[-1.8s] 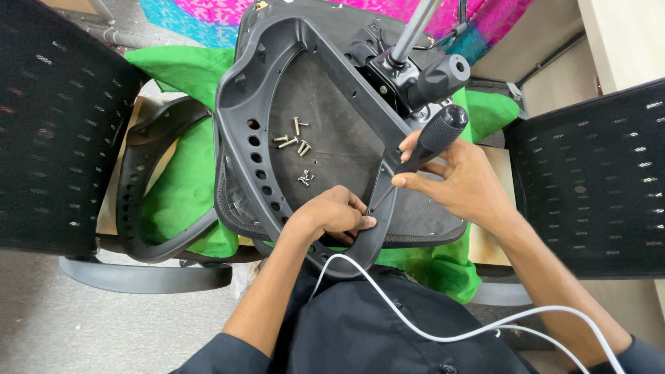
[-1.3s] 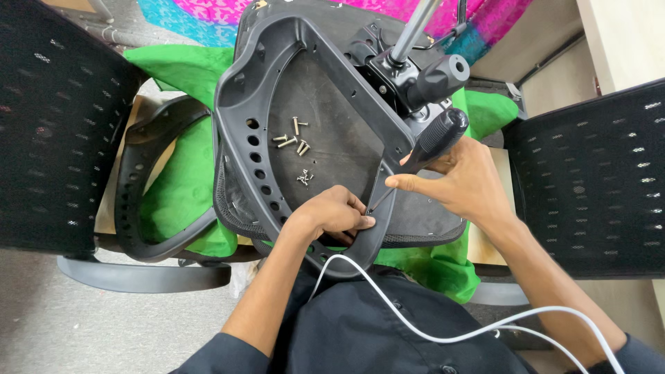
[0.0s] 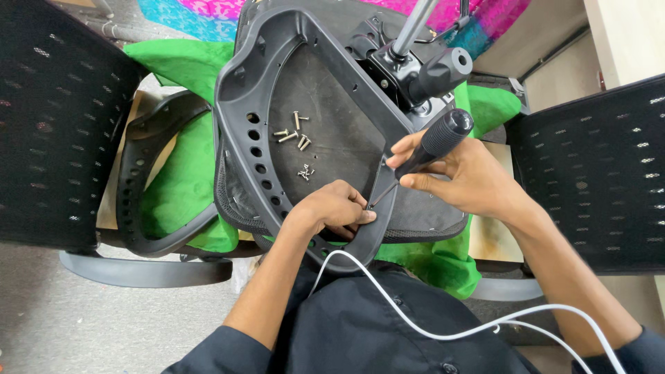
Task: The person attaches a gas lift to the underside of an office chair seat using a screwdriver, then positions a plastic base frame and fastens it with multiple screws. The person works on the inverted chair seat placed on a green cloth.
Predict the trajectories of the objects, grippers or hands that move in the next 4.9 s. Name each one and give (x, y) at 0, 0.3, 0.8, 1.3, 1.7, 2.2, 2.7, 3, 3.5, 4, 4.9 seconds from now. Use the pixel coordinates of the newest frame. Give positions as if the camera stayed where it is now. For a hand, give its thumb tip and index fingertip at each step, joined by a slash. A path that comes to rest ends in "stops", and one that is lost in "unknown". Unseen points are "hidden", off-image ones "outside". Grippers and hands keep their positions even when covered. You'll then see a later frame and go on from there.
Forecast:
black-handled screwdriver: (427, 150) (427, 155) (427, 153) (424, 150) (417, 148) (418, 149) (418, 149) (418, 151) (424, 152) (418, 152) (425, 167)
right hand: (403, 183)/(395, 150) (392, 194)/(412, 170) (401, 184)/(393, 160) (393, 188)/(404, 162) (400, 185)/(398, 157) (405, 182)/(394, 153) (391, 185)/(395, 150) (401, 183)/(398, 151) (391, 187)/(406, 153) (398, 187)/(395, 160) (429, 184)/(411, 162)

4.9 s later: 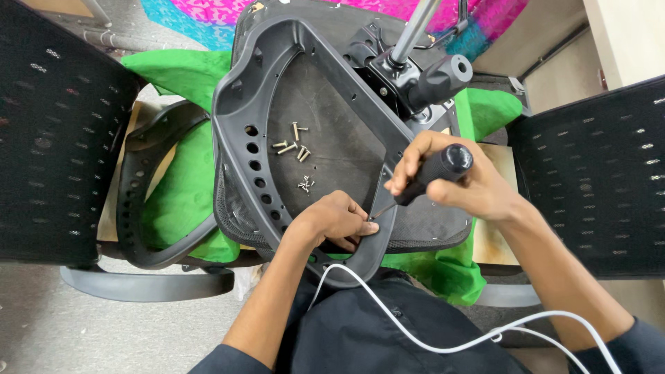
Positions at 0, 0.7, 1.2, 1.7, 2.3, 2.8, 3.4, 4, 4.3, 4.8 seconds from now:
black-handled screwdriver: (424, 180) (410, 179) (421, 183) (414, 184) (418, 182) (406, 186) (415, 182) (416, 181) (415, 179) (419, 184)
right hand: (429, 198)/(410, 174) (442, 131)/(407, 165) (438, 158)/(416, 194) (444, 149)/(410, 174) (442, 144)/(424, 186) (420, 157)/(394, 151) (442, 144)/(413, 177) (442, 147)/(421, 185) (448, 134)/(427, 175) (462, 142)/(428, 163)

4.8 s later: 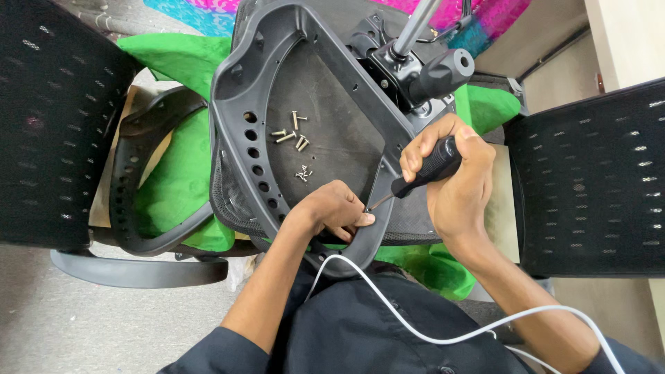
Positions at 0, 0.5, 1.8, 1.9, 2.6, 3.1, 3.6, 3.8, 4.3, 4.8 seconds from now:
right hand: (466, 131)/(431, 152) (439, 123)/(414, 136) (406, 169)/(416, 143) (418, 166)/(428, 146) (428, 178)/(405, 156) (416, 169)/(427, 150) (419, 186)/(399, 152) (425, 184)/(406, 158) (421, 187)/(409, 159) (408, 185)/(411, 157)

